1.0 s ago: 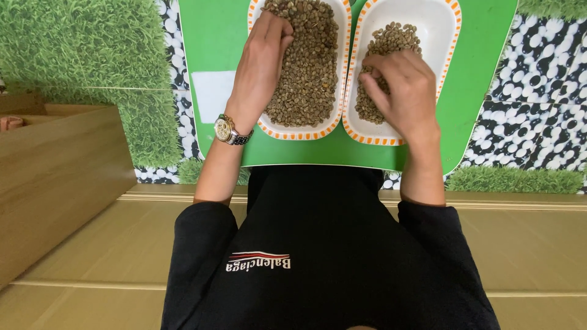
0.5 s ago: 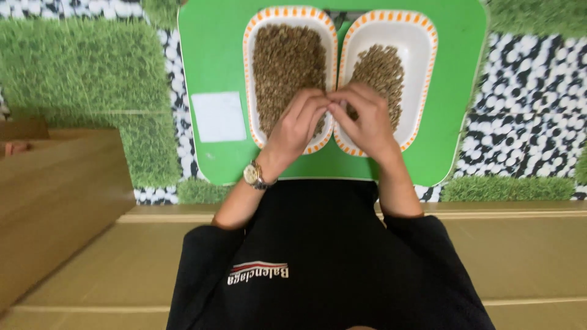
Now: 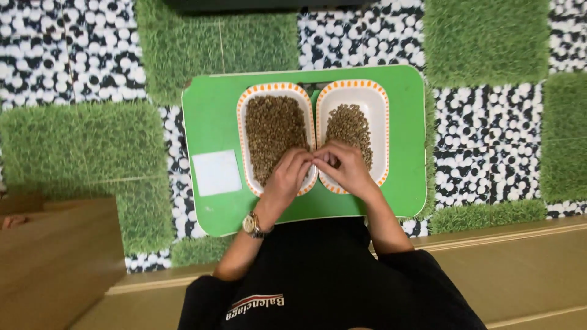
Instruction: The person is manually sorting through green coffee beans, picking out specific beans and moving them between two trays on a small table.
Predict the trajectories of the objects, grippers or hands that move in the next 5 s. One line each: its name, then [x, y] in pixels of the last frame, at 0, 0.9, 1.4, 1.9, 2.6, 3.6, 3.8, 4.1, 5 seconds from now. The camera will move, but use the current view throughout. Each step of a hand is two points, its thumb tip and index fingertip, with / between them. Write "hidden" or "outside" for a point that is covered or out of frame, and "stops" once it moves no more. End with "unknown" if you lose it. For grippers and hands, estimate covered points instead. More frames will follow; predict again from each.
left hand: [312, 160]/[313, 156] [269, 169]/[269, 168] [304, 163]/[304, 161] [325, 161]/[325, 158] [324, 158]/[324, 156] [317, 159]/[324, 156] [319, 159]/[323, 157] [318, 160]/[319, 156] [262, 142]/[261, 136]
right hand: [315, 162]/[315, 157] [297, 151]/[296, 147] [357, 145]/[360, 142] [327, 160]/[328, 157] [328, 156]/[329, 153] [355, 142]/[360, 141] [339, 151]/[341, 148] [321, 158]/[323, 156] [356, 143]/[359, 142]

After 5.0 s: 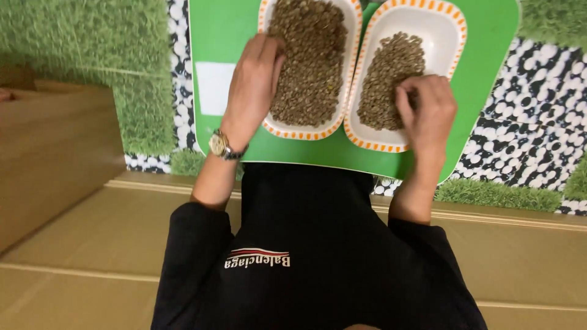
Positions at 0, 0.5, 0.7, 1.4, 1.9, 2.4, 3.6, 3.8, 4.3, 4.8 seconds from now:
left hand: [282, 58]/[282, 50] [285, 53]/[289, 37] [287, 54]/[289, 40] [290, 52]/[294, 43] [299, 51]/[301, 45] [350, 95]/[352, 88] [392, 108]/[390, 99] [331, 68]/[336, 63] [307, 45]/[306, 33] [308, 36]/[308, 22]
right hand: [401, 88]/[405, 87] [393, 87]/[398, 86] [390, 88]/[396, 86] [387, 91]/[392, 88] [374, 86]/[376, 85] [352, 95]/[355, 90] [398, 72]/[408, 65] [358, 49]/[363, 36] [337, 33]/[343, 27] [392, 51]/[397, 54]

